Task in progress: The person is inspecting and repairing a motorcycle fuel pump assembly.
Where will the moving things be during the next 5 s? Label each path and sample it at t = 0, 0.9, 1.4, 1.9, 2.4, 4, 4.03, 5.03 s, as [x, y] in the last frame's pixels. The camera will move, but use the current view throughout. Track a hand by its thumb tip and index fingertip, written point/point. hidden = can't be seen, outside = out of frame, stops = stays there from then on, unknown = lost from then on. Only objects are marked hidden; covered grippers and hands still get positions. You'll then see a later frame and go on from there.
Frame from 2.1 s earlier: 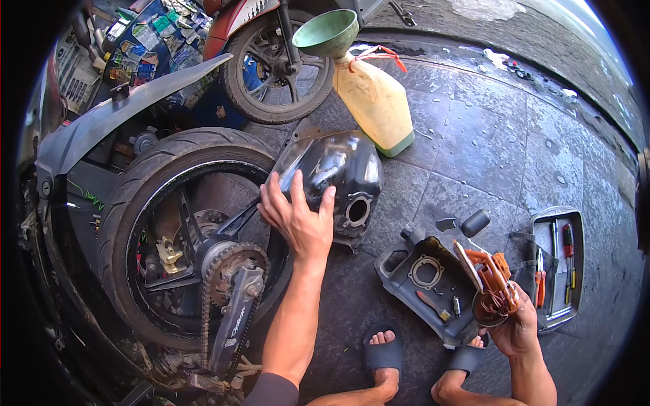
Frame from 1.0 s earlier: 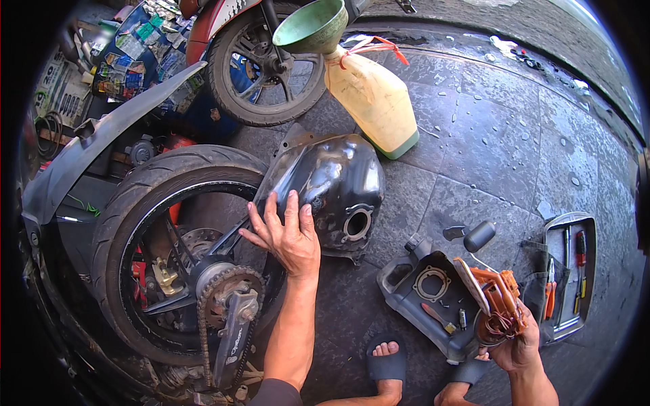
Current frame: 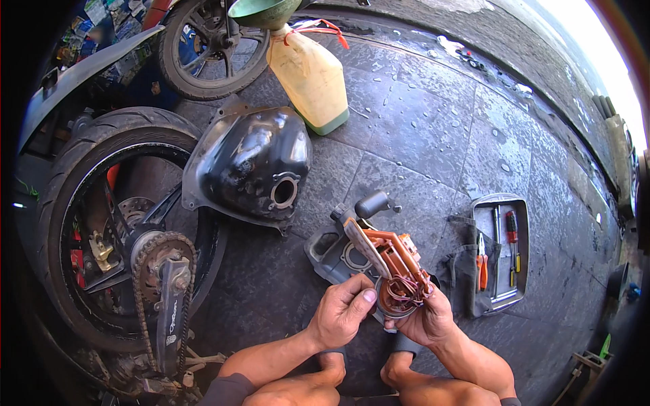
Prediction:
orange fuel pump assembly with white cap: [392, 268] [387, 273] [384, 273] [395, 282] [404, 268] [284, 304] [284, 304] [272, 285]
left hand: [373, 289]/[372, 302] [378, 320]/[388, 324] [380, 320]/[387, 319] [387, 333]/[395, 332] outside/[400, 395] [257, 275]/[285, 279] [256, 275]/[284, 279] [243, 262]/[262, 263]
right hand: [429, 282]/[398, 271] [427, 284]/[390, 279] [423, 281]/[385, 277] [441, 288]/[399, 285] [449, 275]/[433, 269] [312, 226]/[296, 196] [310, 230]/[295, 199] [274, 231]/[281, 202]

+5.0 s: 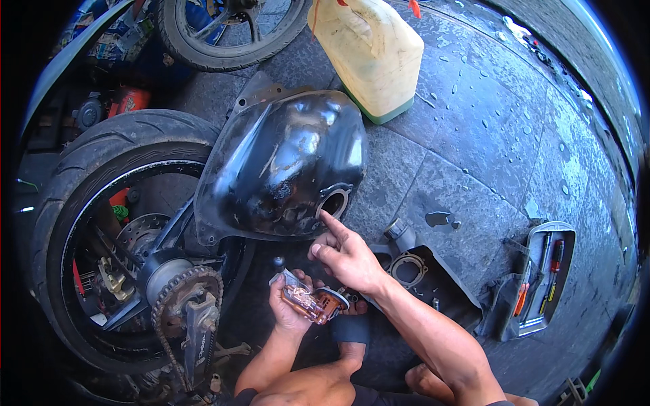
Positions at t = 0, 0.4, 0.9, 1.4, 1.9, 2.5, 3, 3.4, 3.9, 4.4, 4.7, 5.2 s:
orange fuel pump assembly with white cap: [310, 300] [313, 302] [369, 277] [375, 231] [380, 217] [367, 219] [362, 215] [354, 212] [353, 209] [355, 210] [358, 210] [349, 208]
left hand: [277, 273]/[299, 275] [280, 274]/[305, 275] [341, 239]/[374, 245] [338, 220]/[370, 211] [336, 220]/[365, 205] [331, 221]/[359, 207] [335, 218]/[357, 209] [343, 222]/[365, 218] [347, 221]/[364, 222] [348, 229]/[361, 225] [344, 225]/[362, 224] [333, 226]/[357, 228]
right hand: [316, 249]/[325, 208] [349, 238]/[348, 241] [385, 301]/[394, 261] [385, 233]/[394, 204] [401, 210]/[399, 189] [386, 215]/[383, 191] [385, 220]/[380, 190] [369, 228]/[369, 198] [364, 223]/[373, 195] [366, 210]/[373, 209] [368, 211]/[373, 212] [355, 214]/[362, 214]

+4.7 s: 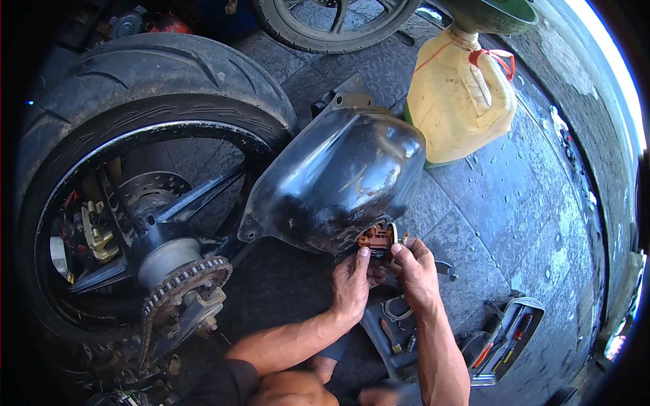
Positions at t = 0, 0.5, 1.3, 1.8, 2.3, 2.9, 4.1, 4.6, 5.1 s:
black metal fuel tank: [336, 177] [336, 177] [336, 177] [336, 177] [336, 177] [336, 177] [341, 176] [345, 211] [335, 229]
orange fuel pump assembly with white cap: [380, 239] [373, 234] [369, 234] [366, 234] [364, 235] [368, 235] [373, 238] [366, 265] [360, 262]
left hand: [363, 248]/[376, 252] [352, 246]/[371, 254] [330, 260]/[334, 264] [333, 260]/[339, 264] [336, 260]/[342, 264] [339, 262]/[345, 267] [267, 221]/[260, 197] [289, 292]/[264, 263] [281, 282]/[256, 224]
right hand: [392, 244]/[392, 244] [380, 243]/[383, 244] [357, 244]/[385, 226] [348, 247]/[376, 232] [354, 247]/[370, 236] [389, 234]/[371, 244] [374, 238]/[374, 243] [370, 258]/[368, 257] [356, 268]/[350, 267]

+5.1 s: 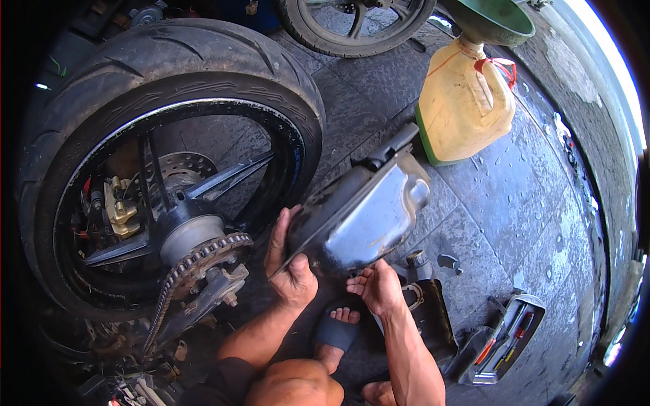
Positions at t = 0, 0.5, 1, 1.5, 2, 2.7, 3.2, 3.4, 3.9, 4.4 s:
black metal fuel tank: [355, 213] [344, 191] [340, 188] [342, 190] [343, 189] [356, 186] [362, 185] [378, 191] [385, 203] [386, 201]
orange fuel pump assembly with white cap: [371, 253] [366, 249] [365, 245] [369, 246] [371, 247] [390, 246] [391, 245] [393, 261] stops
left hand: [304, 260]/[280, 208] [273, 227]/[271, 193] [261, 218]/[266, 196] [262, 214]/[277, 204] [264, 213]/[277, 206] [298, 212]/[288, 177] [306, 214]/[296, 176] [331, 223]/[316, 179] [368, 208]/[356, 162] [372, 191]/[363, 152]
right hand: [367, 259]/[361, 259] [370, 254]/[364, 253] [355, 266]/[371, 243] [361, 265]/[374, 246] [362, 265]/[376, 247] [383, 269]/[393, 248] [386, 268]/[394, 246] [389, 272]/[399, 253] [379, 290]/[393, 266] [376, 288]/[394, 262]

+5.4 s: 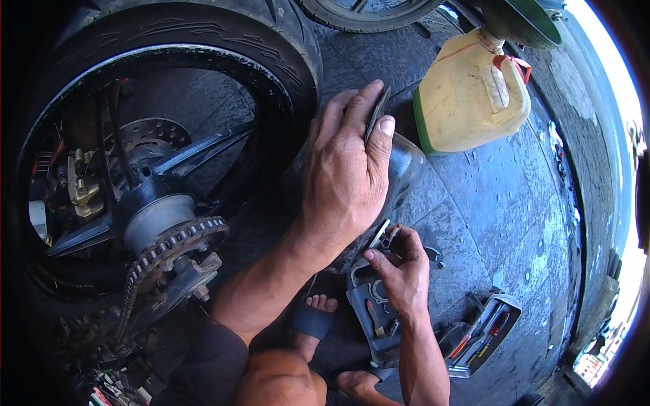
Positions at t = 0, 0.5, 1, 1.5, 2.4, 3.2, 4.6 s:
black metal fuel tank: [381, 183] [380, 179] [374, 178] [380, 174] [376, 172] [358, 188] [315, 177]
orange fuel pump assembly with white cap: [380, 236] [387, 237] [383, 235] [384, 236] [382, 227] [379, 238] [329, 235]
left hand: [389, 118]/[374, 90] [389, 119]/[370, 86] [375, 118]/[363, 88] [380, 117]/[367, 85] [377, 106]/[365, 78] [329, 118]/[325, 94] [256, 119]/[244, 111]
right hand: [367, 250]/[388, 228] [374, 252]/[392, 227] [370, 248]/[390, 229] [373, 254]/[389, 225] [369, 244]/[390, 222] [399, 283]/[403, 268] [393, 295]/[395, 285]

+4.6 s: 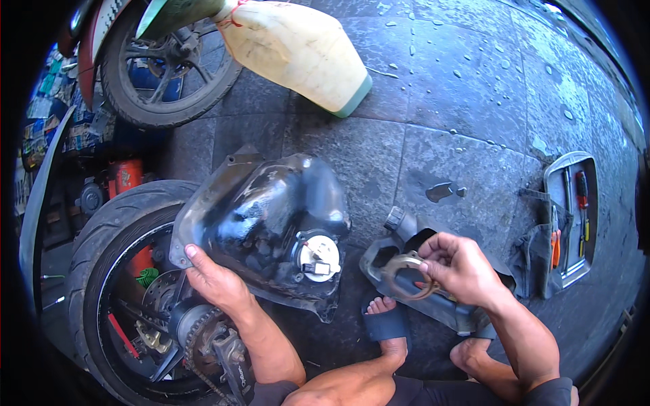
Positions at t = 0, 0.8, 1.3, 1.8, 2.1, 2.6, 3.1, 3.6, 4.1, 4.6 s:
metal retaining ring: [408, 277] [319, 265] [319, 262] [316, 263] [315, 263] [314, 264] [320, 263] [313, 266] stops
right hand: [422, 266]/[422, 253] [340, 255]/[339, 250] [343, 270]/[347, 241] [326, 292]/[328, 236] [325, 293]/[324, 236] [328, 292]/[313, 239] [326, 289]/[311, 244] [320, 293]/[306, 250] [321, 289]/[302, 254] [309, 293]/[321, 266]

